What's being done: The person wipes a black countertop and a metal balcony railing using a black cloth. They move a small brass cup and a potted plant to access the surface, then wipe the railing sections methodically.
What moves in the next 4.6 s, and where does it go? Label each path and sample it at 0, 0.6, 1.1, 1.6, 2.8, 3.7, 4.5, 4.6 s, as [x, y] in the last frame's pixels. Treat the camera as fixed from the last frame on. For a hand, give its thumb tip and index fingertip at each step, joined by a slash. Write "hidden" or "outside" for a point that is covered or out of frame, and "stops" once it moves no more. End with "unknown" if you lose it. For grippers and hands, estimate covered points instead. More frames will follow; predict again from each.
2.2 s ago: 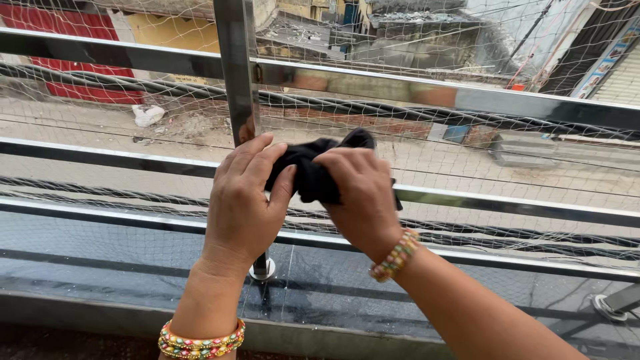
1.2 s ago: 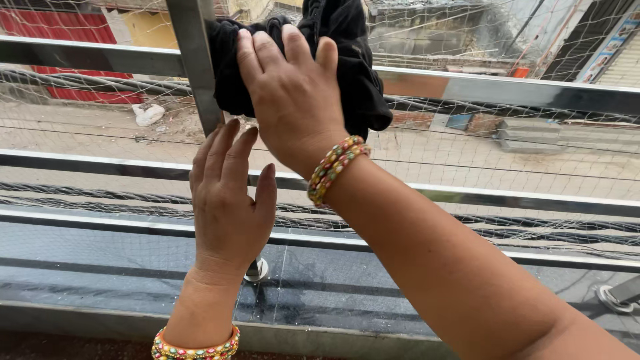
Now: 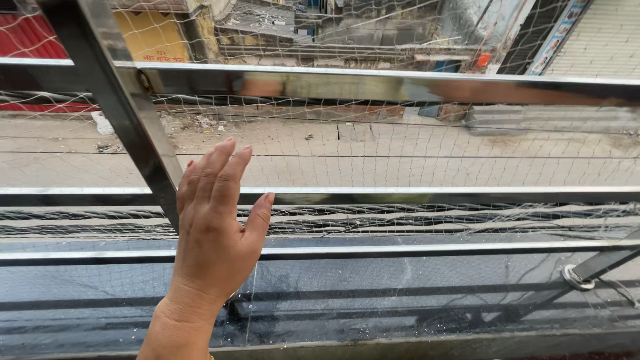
black cloth: [540, 79] [564, 87] [293, 78] [251, 96] [146, 337] outside outside outside
left hand: [270, 199]/[249, 152] [264, 193]/[251, 160] [210, 177]/[193, 142] [159, 177]/[138, 143] [48, 199]/[20, 170] unknown
right hand: [580, 124]/[599, 105] [545, 120]/[568, 96] [280, 101]/[258, 53] [226, 147]/[209, 114] outside/[144, 333] outside outside outside

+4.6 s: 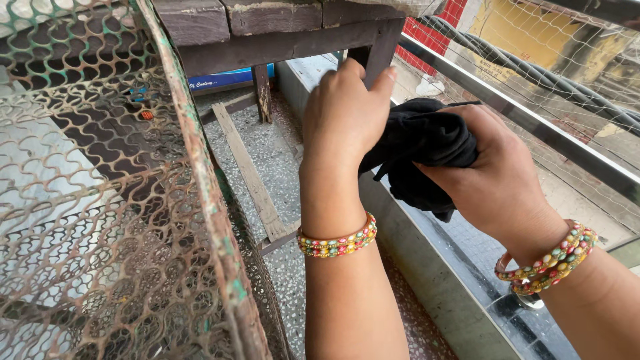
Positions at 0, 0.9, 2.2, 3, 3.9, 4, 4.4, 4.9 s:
black cloth: [420, 150] [403, 166] [551, 191] outside outside outside hidden outside
left hand: [395, 70]/[363, 79] [415, 68]/[394, 70] [534, 110]/[505, 95] outside/[615, 166] outside outside outside outside
right hand: [420, 162]/[433, 122] [401, 187]/[409, 141] [555, 193]/[577, 168] outside outside outside unknown

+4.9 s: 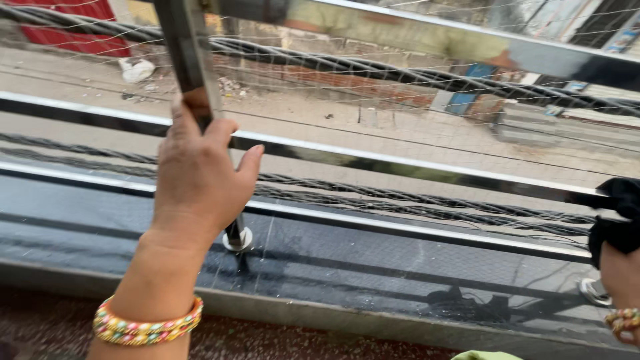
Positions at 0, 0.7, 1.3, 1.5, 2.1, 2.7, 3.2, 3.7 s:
black cloth: [530, 202] [361, 211] [293, 197] [334, 208] [474, 223] [615, 252] [526, 243] [360, 229]
left hand: [258, 150]/[230, 126] [269, 153]/[237, 123] [274, 166]/[241, 147] [316, 168]/[301, 125] [321, 179]/[307, 132] [324, 188]/[312, 131] [328, 191]/[313, 134] [297, 169]/[294, 147]

